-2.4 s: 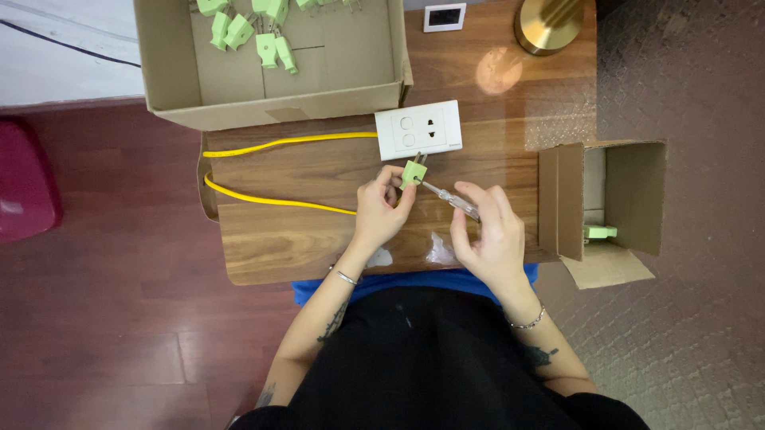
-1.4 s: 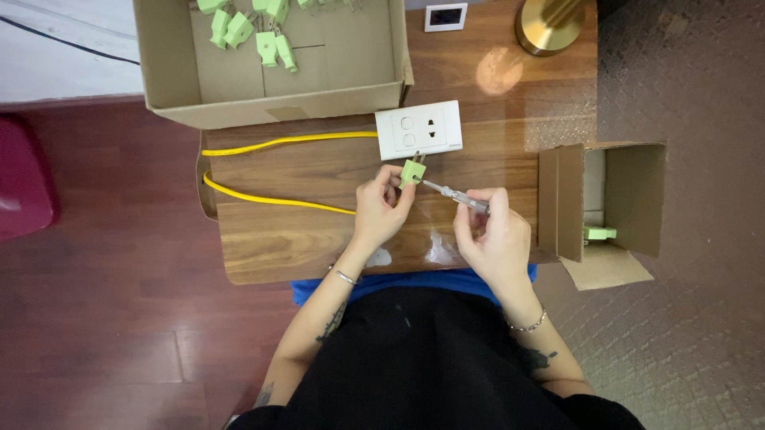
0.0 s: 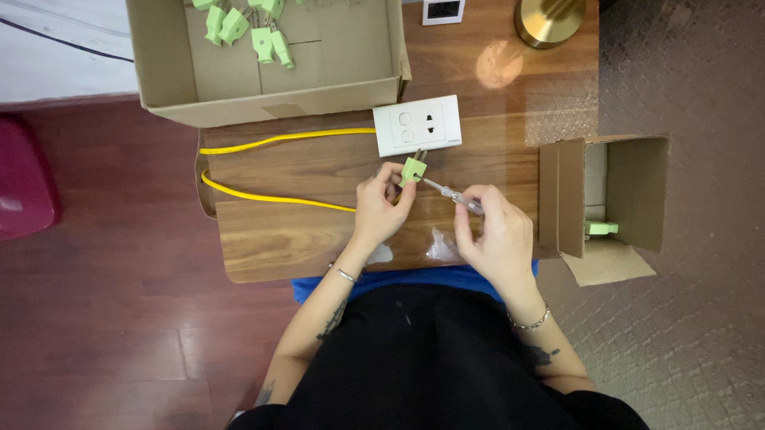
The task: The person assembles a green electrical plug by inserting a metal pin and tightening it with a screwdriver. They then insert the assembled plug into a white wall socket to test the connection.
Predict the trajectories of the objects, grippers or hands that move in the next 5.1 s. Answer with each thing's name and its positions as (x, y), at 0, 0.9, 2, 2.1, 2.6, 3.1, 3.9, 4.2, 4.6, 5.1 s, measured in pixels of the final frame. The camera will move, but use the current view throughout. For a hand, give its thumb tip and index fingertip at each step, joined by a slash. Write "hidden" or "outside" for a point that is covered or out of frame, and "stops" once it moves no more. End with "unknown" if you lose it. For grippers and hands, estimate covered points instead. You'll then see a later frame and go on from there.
green plug with yellow cable: (412, 171) (411, 169) (413, 171) (413, 171) (413, 171) (413, 170) (415, 170) (420, 170) (433, 162) (450, 138)
clear-handled screwdriver: (454, 196) (449, 197) (451, 194) (450, 194) (460, 191) (496, 152) (490, 138) (505, 136) stops
left hand: (410, 185)/(408, 175) (408, 184)/(408, 175) (408, 186)/(409, 175) (408, 186)/(410, 175) (408, 184)/(408, 174) (408, 184)/(408, 173) (409, 185)/(409, 173) (415, 185)/(413, 172) (428, 183)/(421, 179) (432, 189)/(435, 184)
right hand: (458, 207)/(464, 201) (452, 208)/(458, 205) (448, 195)/(466, 202) (448, 193)/(467, 202) (461, 188)/(470, 195) (497, 158)/(510, 161) (494, 152)/(505, 150) (480, 161)/(486, 155) (435, 178)/(428, 174) (444, 143)/(446, 130)

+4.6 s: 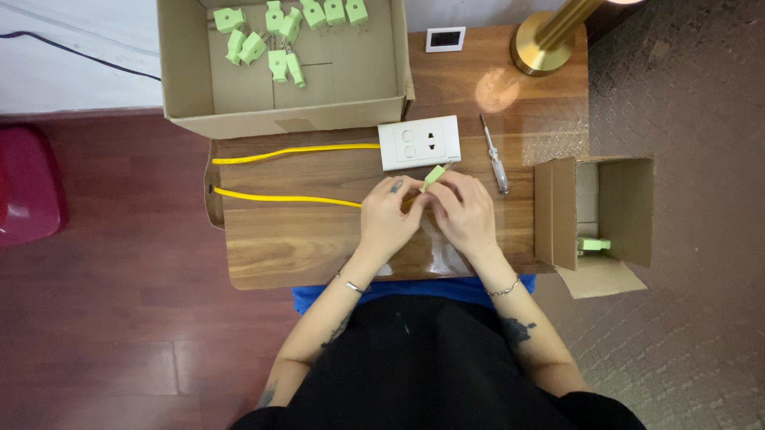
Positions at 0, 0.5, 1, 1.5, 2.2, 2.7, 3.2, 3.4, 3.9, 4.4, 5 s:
green plug with yellow cable: (434, 176) (449, 153) (449, 134) (438, 139) stops
left hand: (428, 195)/(422, 191) (432, 200)/(436, 196) (412, 165)/(393, 138) (413, 166)/(402, 133) (413, 165)/(410, 135) (413, 163)/(407, 135) (406, 152)/(403, 133) (407, 146)/(399, 132) (406, 147)/(400, 134) (402, 150)/(397, 133) (430, 165)/(406, 128)
right hand: (435, 191)/(429, 186) (444, 158)/(446, 146) (436, 137)/(443, 126) (423, 146)/(435, 127) stops

